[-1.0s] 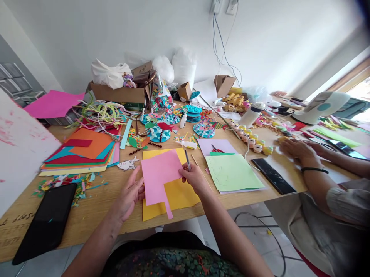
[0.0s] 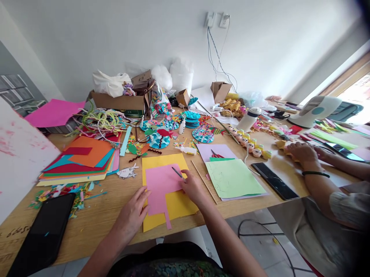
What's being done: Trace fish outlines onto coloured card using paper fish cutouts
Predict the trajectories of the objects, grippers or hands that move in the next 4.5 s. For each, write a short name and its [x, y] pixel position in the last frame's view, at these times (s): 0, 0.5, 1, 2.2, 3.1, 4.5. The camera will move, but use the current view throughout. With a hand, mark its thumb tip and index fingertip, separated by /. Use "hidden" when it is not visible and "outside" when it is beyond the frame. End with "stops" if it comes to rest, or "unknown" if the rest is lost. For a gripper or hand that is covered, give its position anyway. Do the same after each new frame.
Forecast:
pink card with a cut-out corner: [162, 183] [162, 173] stops
grey pen: [177, 173] [210, 160] [191, 163] [186, 163] [195, 163] [176, 167]
left hand: [146, 204]/[154, 193] [148, 206]/[154, 197] [175, 188]/[178, 184] [169, 182]/[169, 182] [157, 181]/[156, 178] [160, 179]/[159, 177]
right hand: [180, 184]/[178, 173] [198, 166]/[199, 172] [183, 164]/[184, 171] [178, 166]/[179, 172] [188, 167]/[186, 173] [161, 179]/[163, 184]

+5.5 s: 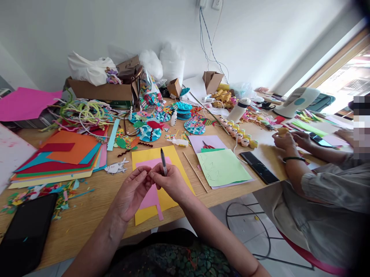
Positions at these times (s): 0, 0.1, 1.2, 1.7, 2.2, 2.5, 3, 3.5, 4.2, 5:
grey pen: [164, 162] [162, 163] [155, 170] [164, 161] [240, 196] [241, 222] [240, 230] [204, 186] [182, 185] [183, 193]
left hand: [148, 173]/[149, 169] [149, 173]/[149, 169] [147, 172]/[150, 167] [143, 170]/[149, 167] [137, 168]/[145, 167] [140, 170]/[144, 166] [133, 175]/[131, 180] [140, 207]/[145, 192] [112, 187]/[113, 186] [122, 212]/[127, 204]
right hand: [151, 174]/[152, 178] [150, 174]/[150, 178] [147, 178]/[142, 180] [148, 176]/[147, 178] [221, 196]/[227, 209] [233, 227]/[234, 231] [232, 230]/[235, 244] [203, 191]/[196, 184] [181, 185]/[185, 194] [187, 196]/[180, 193]

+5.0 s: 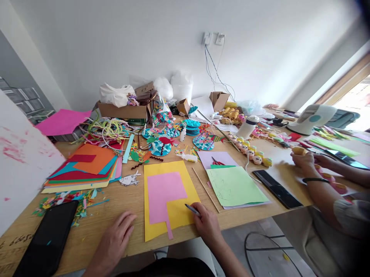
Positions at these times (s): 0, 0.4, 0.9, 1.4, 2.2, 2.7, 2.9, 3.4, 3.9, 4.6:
grey pen: [193, 210] [193, 210] [192, 210] [193, 210] [193, 209] [196, 210] [197, 210] [197, 209] [199, 202] [206, 151]
left hand: [134, 224]/[137, 217] [131, 227]/[136, 218] [130, 226]/[135, 218] [130, 227]/[135, 218] [131, 226]/[136, 220] [144, 222]/[150, 218] [143, 219]/[150, 213] [106, 190]/[109, 188] [128, 177]/[130, 178] [145, 195]/[150, 196]
right hand: [198, 214]/[190, 211] [197, 215]/[190, 212] [197, 215]/[191, 212] [197, 214]/[190, 211] [198, 215]/[191, 211] [196, 210]/[194, 215] [197, 212]/[192, 209] [194, 209]/[192, 211] [195, 203]/[195, 209] [195, 159]/[196, 158]

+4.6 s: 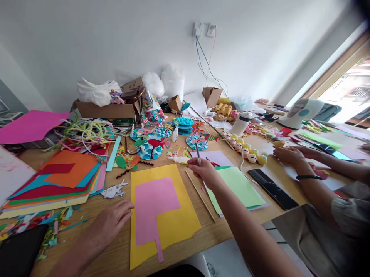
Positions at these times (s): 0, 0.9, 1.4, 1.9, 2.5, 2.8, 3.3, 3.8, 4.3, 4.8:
grey pen: [198, 155] [173, 157] [184, 188] [167, 205] [178, 138] [175, 147] [167, 179] [173, 196] [171, 204] [164, 206]
white paper fish cutout: [114, 191] [114, 191] [114, 191] [114, 191] [114, 191] [114, 191] [114, 189] [148, 226] [147, 225] [149, 230]
left hand: [130, 211]/[136, 211] [110, 195]/[116, 185] [116, 195]/[124, 186] [138, 230]/[148, 231] [130, 233]/[144, 226] [103, 204]/[111, 194] [108, 194]/[116, 185] [143, 232]/[154, 219] [145, 229]/[154, 216] [144, 229]/[155, 221]
right hand: [187, 165]/[188, 163] [172, 169]/[170, 170] [186, 200]/[184, 201] [172, 214]/[171, 219] [175, 145]/[175, 148] [171, 158]/[170, 158] [166, 190]/[164, 192] [170, 213]/[169, 213] [170, 219]/[169, 220] [157, 227]/[157, 222]

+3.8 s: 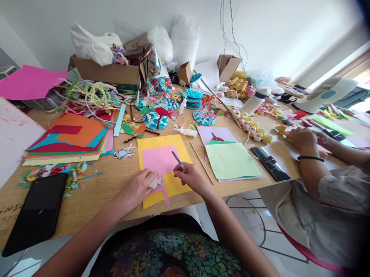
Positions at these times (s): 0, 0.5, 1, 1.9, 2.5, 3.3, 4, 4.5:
grey pen: [179, 161] [177, 167] [170, 168] [173, 161] [165, 156] [177, 149] [174, 151] [182, 150]
white paper fish cutout: [155, 182] [155, 182] [157, 184] [167, 170] [161, 170] [173, 164] stops
left hand: [151, 187]/[160, 178] [152, 184]/[160, 175] [153, 183]/[162, 178] [141, 191]/[152, 192] [135, 180]/[143, 173] [159, 172]/[167, 172] [162, 173]/[171, 169] [162, 173]/[171, 169]
right hand: [176, 173]/[174, 174] [175, 178]/[174, 179] [163, 183]/[164, 179] [175, 173]/[170, 168] [170, 166]/[166, 166] [180, 160]/[178, 161] [178, 160]/[177, 162] [185, 159]/[183, 160]

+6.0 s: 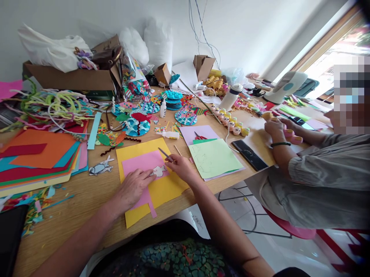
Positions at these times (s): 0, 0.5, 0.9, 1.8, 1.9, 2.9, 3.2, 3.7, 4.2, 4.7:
grey pen: [166, 155] [160, 160] [156, 162] [168, 155] [168, 156] [161, 160] [161, 160] [161, 161] [174, 145] [192, 163]
left hand: [149, 181]/[157, 177] [151, 178]/[160, 176] [144, 174]/[155, 173] [151, 178]/[160, 175] [151, 178]/[159, 176] [151, 178]/[161, 175] [151, 178]/[160, 175] [150, 178]/[160, 175] [153, 174]/[159, 176] [154, 173]/[158, 175]
right hand: [167, 163]/[166, 164] [163, 171]/[159, 169] [163, 172]/[158, 171] [169, 167]/[165, 163] [170, 167]/[166, 164] [167, 170]/[161, 168] [166, 170]/[161, 168] [166, 170]/[163, 169] [178, 153]/[173, 147] [184, 168]/[182, 162]

